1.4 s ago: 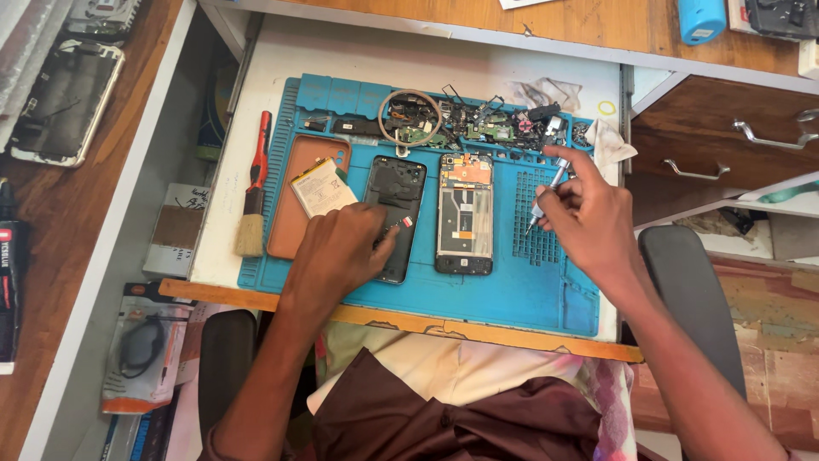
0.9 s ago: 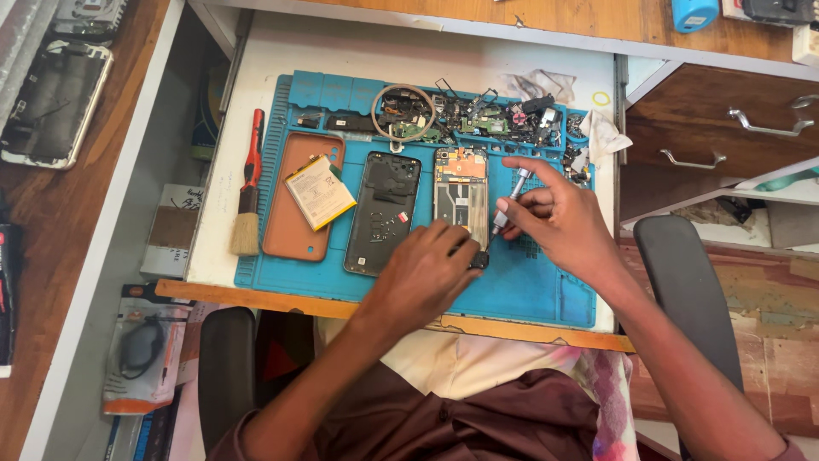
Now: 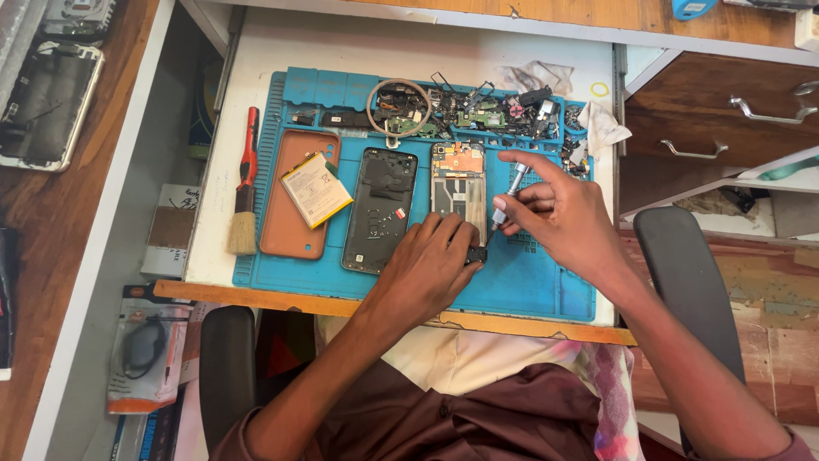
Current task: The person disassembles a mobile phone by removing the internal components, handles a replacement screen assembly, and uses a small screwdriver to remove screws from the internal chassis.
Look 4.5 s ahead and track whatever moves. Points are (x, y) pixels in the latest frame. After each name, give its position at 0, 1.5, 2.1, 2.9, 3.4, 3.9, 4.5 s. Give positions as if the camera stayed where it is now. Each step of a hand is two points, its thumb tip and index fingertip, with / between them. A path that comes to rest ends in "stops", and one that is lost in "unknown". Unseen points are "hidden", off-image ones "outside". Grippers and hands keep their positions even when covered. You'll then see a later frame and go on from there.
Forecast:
small silver screwdriver: (508, 197) (511, 203) (526, 190) (524, 195) (522, 195) (516, 192) (516, 183)
small black phone speaker cover: (473, 255) (471, 255) (442, 247) (366, 179) (375, 178) (383, 177) (383, 177)
left hand: (477, 269)/(469, 242) (477, 268)/(467, 240) (469, 259)/(457, 239) (383, 189)/(384, 175) (402, 198)/(392, 187) (384, 186)/(368, 183) (450, 274)/(442, 244)
right hand: (498, 205)/(500, 159) (503, 204)/(502, 201) (519, 189)/(529, 185) (509, 199)/(532, 189) (507, 201)/(530, 191) (508, 202)/(531, 192) (510, 177)/(516, 156)

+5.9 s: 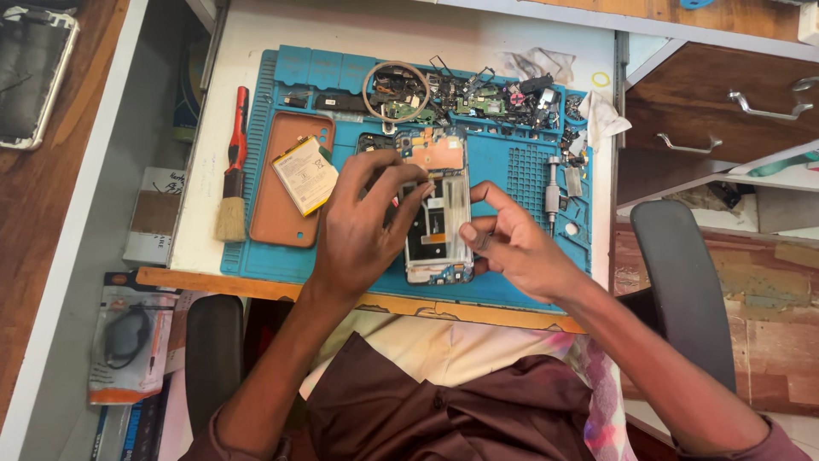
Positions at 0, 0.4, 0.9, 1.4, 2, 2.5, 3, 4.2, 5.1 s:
opened phone chassis with circuit board: (436, 209) (431, 209) (430, 210) (429, 210) (430, 214) (430, 216) (433, 211) (474, 198) (470, 195)
left hand: (425, 192)/(416, 175) (412, 187)/(403, 171) (399, 190)/(404, 169) (389, 201)/(409, 174) (413, 196)/(421, 169) (406, 206)/(426, 177) (398, 219)/(430, 177) (466, 263)/(476, 249) (472, 267)/(470, 250)
right hand: (463, 227)/(456, 208) (454, 239)/(459, 221) (452, 243)/(462, 225) (452, 243)/(460, 227) (450, 245)/(459, 229) (450, 246)/(455, 230) (456, 237)/(459, 224) (489, 189)/(477, 181) (485, 195)/(478, 179)

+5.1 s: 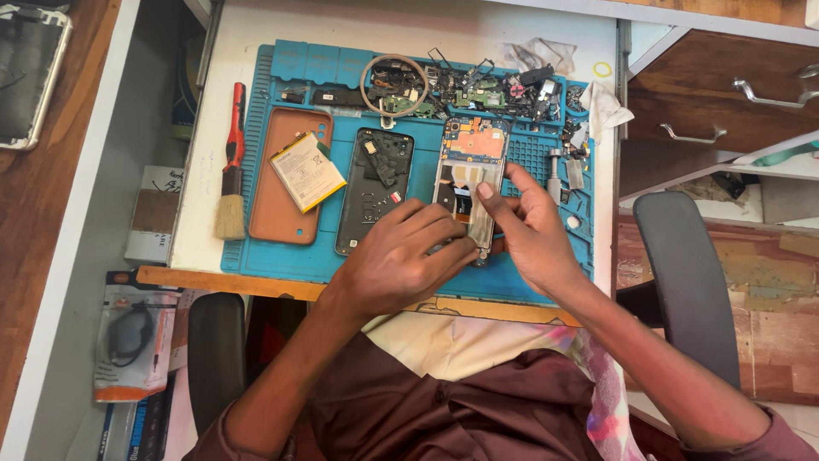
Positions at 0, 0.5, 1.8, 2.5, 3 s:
opened phone chassis with circuit board: (470, 190) (472, 187) (471, 193) (464, 206) (407, 199)
left hand: (471, 263)/(468, 245) (449, 268)/(471, 242) (478, 249)/(469, 228) (381, 177)/(397, 121) (361, 164)/(353, 121)
right hand: (484, 189)/(477, 173) (480, 193)/(481, 173) (486, 189)/(476, 169) (503, 195)/(480, 170) (492, 214)/(462, 200)

